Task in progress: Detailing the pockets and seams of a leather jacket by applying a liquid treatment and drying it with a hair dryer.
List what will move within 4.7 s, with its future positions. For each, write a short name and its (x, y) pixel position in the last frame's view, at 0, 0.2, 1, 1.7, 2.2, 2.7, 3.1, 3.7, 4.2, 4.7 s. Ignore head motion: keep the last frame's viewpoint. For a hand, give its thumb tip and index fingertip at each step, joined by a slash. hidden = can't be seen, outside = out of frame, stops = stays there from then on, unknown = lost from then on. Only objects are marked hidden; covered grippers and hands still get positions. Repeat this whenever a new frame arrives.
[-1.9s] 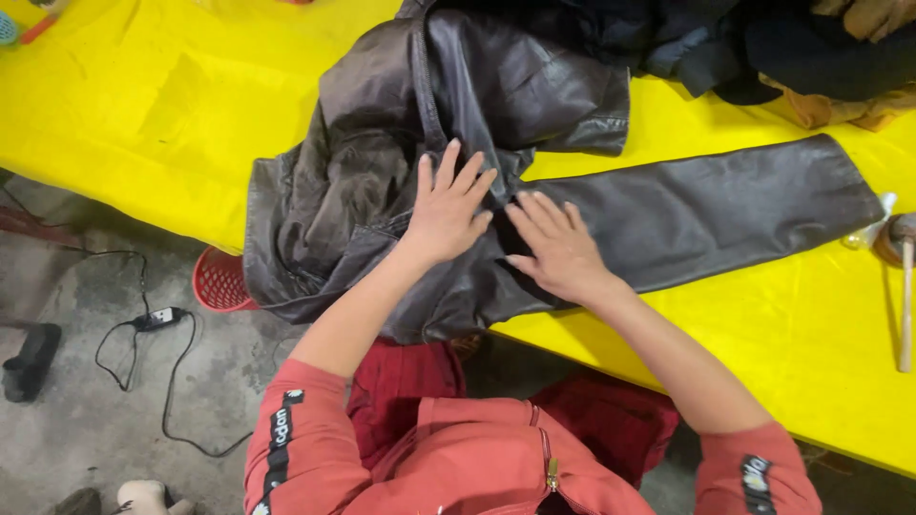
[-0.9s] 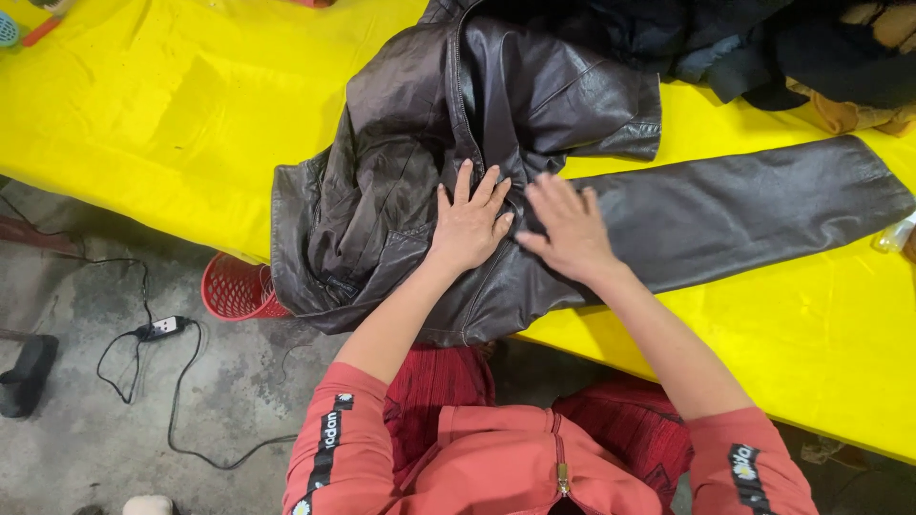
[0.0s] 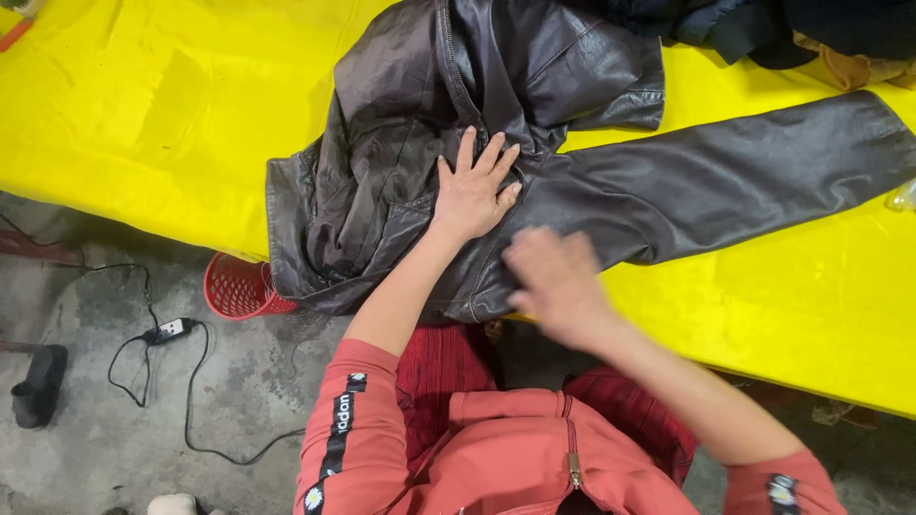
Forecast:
dark brown leather jacket: (494, 150) (491, 152) (488, 157) (488, 152) (487, 151) (487, 163) (459, 135) (457, 169) (477, 174) (485, 166)
left hand: (517, 189)/(515, 150) (515, 189)/(515, 151) (486, 155)/(478, 116) (515, 199)/(502, 130) (508, 215)/(503, 153) (450, 204)/(434, 179) (317, 75)/(323, 58) (461, 270)/(491, 252) (405, 346)/(377, 257) (374, 286)/(383, 253)
right hand: (508, 299)/(507, 249) (504, 317)/(489, 279) (498, 255)/(501, 205) (554, 216)/(563, 170) (616, 184)/(628, 145) (605, 226)/(600, 207) (525, 191)/(520, 182) (499, 216)/(431, 162) (623, 200)/(625, 203) (588, 221)/(539, 175)

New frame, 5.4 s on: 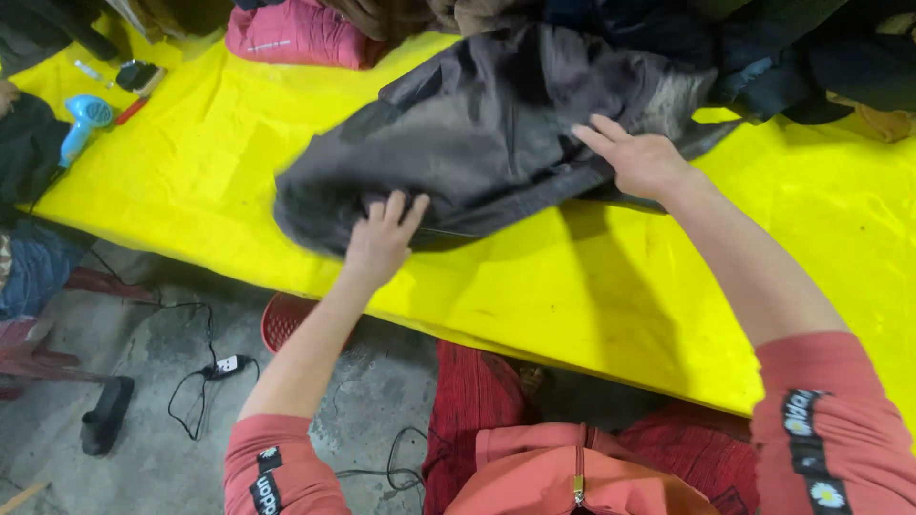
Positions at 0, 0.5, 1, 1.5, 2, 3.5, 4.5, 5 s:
dark brown leather jacket: (494, 143) (544, 181) (565, 181) (564, 163) (559, 176) (545, 187) stops
left hand: (403, 235)/(421, 199) (504, 347)/(508, 338) (556, 238)/(562, 213) (571, 196)/(561, 162) (554, 253)/(558, 201) (533, 338)/(507, 272) (525, 322)/(513, 282) (528, 322)/(512, 277)
right hand: (635, 166)/(576, 130) (749, 206)/(714, 185) (615, 240)/(621, 210) (557, 316)/(545, 283) (532, 308)/(521, 297) (577, 321)/(580, 275) (728, 215)/(743, 179) outside

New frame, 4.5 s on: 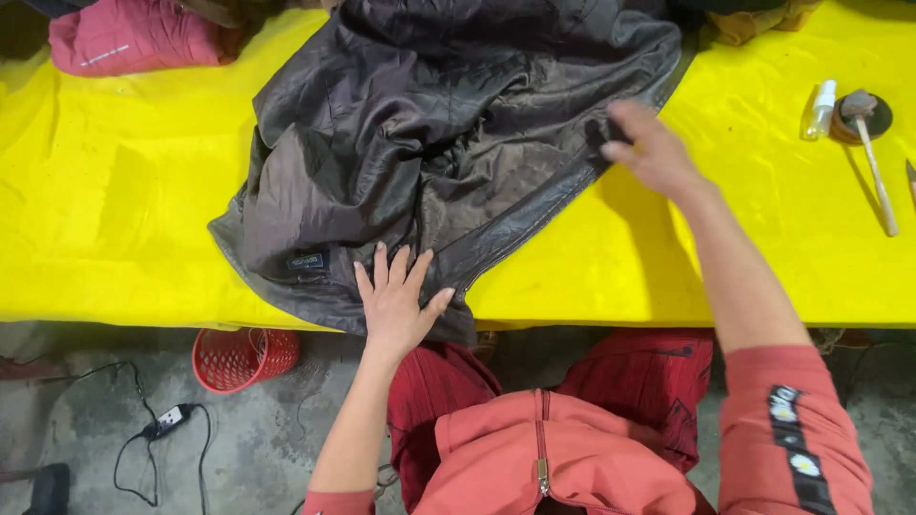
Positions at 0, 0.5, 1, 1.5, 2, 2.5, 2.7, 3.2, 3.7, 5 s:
wooden stick applicator with cloth tip: (872, 160) (861, 122) (701, 185) (527, 254) (550, 260) (556, 257) (521, 286) (532, 250) (576, 239) (576, 235)
left hand: (449, 292)/(429, 255) (453, 291)/(427, 251) (464, 305)/(431, 251) (463, 285)/(434, 251) (469, 306)/(434, 250) stops
right hand: (614, 143)/(620, 106) (856, 109)/(861, 113) (743, 131)/(734, 130) (506, 247)/(496, 230) (526, 252)/(513, 233) (536, 246)/(526, 226) (507, 272)/(490, 257) (515, 240)/(502, 221) (552, 231)/(542, 211) (561, 227)/(548, 207)

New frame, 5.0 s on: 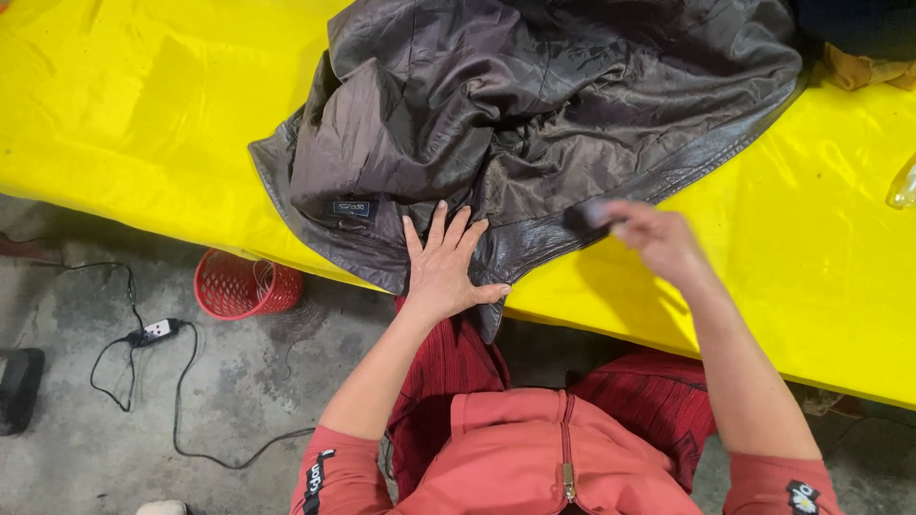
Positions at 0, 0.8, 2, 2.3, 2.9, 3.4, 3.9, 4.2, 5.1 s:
wooden stick applicator with cloth tip: (644, 243) (624, 270) (558, 287) (550, 266) (533, 280) (573, 267) (591, 269) (549, 270) (584, 274)
left hand: (504, 292)/(484, 223) (504, 293)/(483, 224) (503, 299)/(481, 223) (501, 304)/(479, 222) (490, 311)/(466, 204) (495, 315)/(485, 221) (504, 300)/(485, 228) (490, 311)/(474, 221) (500, 299)/(487, 227)
right hand: (620, 230)/(612, 207) (601, 256)/(591, 247) (516, 272)/(501, 256) (513, 250)/(497, 236) (489, 266)/(471, 251) (538, 254)/(524, 234) (552, 254)/(542, 231) (508, 258)/(495, 240) (545, 259)/(534, 237)

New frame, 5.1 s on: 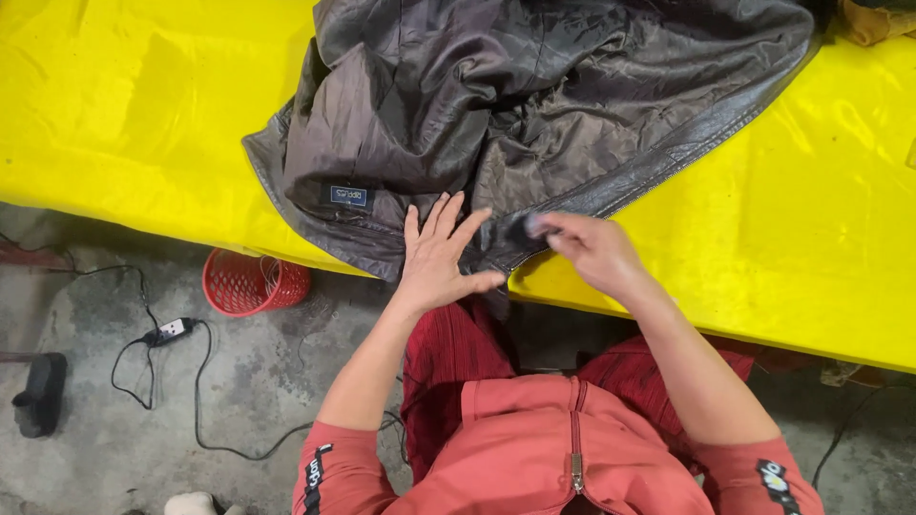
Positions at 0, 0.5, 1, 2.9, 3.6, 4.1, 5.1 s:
wooden stick applicator with cloth tip: (587, 255) (605, 248) (578, 251) hidden (595, 256) (619, 235) (660, 221)
right hand: (546, 242)/(534, 219) (565, 232)/(557, 209) (543, 234)/(531, 214) unknown

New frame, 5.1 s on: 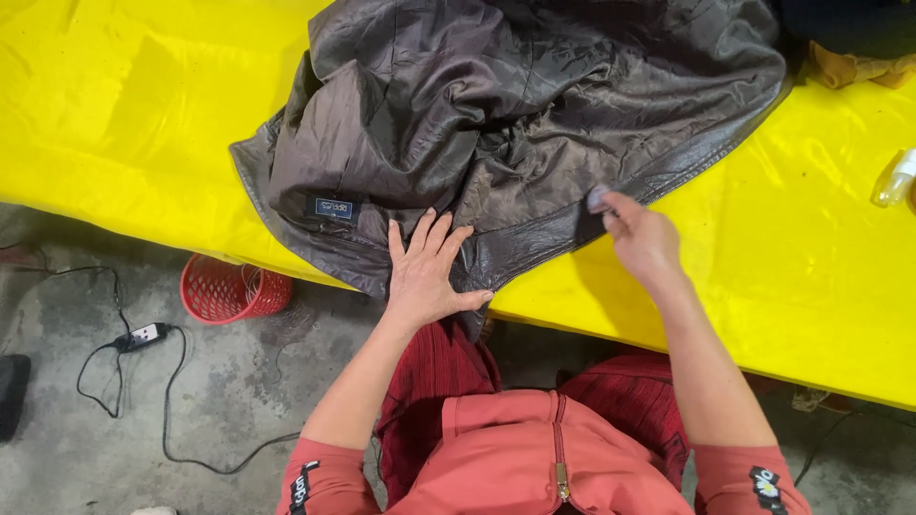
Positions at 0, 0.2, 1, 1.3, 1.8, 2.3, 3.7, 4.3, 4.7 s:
wooden stick applicator with cloth tip: (638, 243) (612, 255) (575, 290) (577, 270) (537, 289) (563, 306) outside outside hidden
small clear spray bottle: (895, 179) (895, 179) (895, 179) (895, 179) (895, 179) (895, 179) (895, 179) (904, 164) (791, 160)
right hand: (606, 221)/(601, 201) (585, 245)/(574, 224) (543, 272)/(531, 250) (545, 252)/(537, 230) (494, 276)/(478, 260) (533, 287)/(523, 269) outside (874, 176)/(906, 153) (777, 174)/(793, 135)

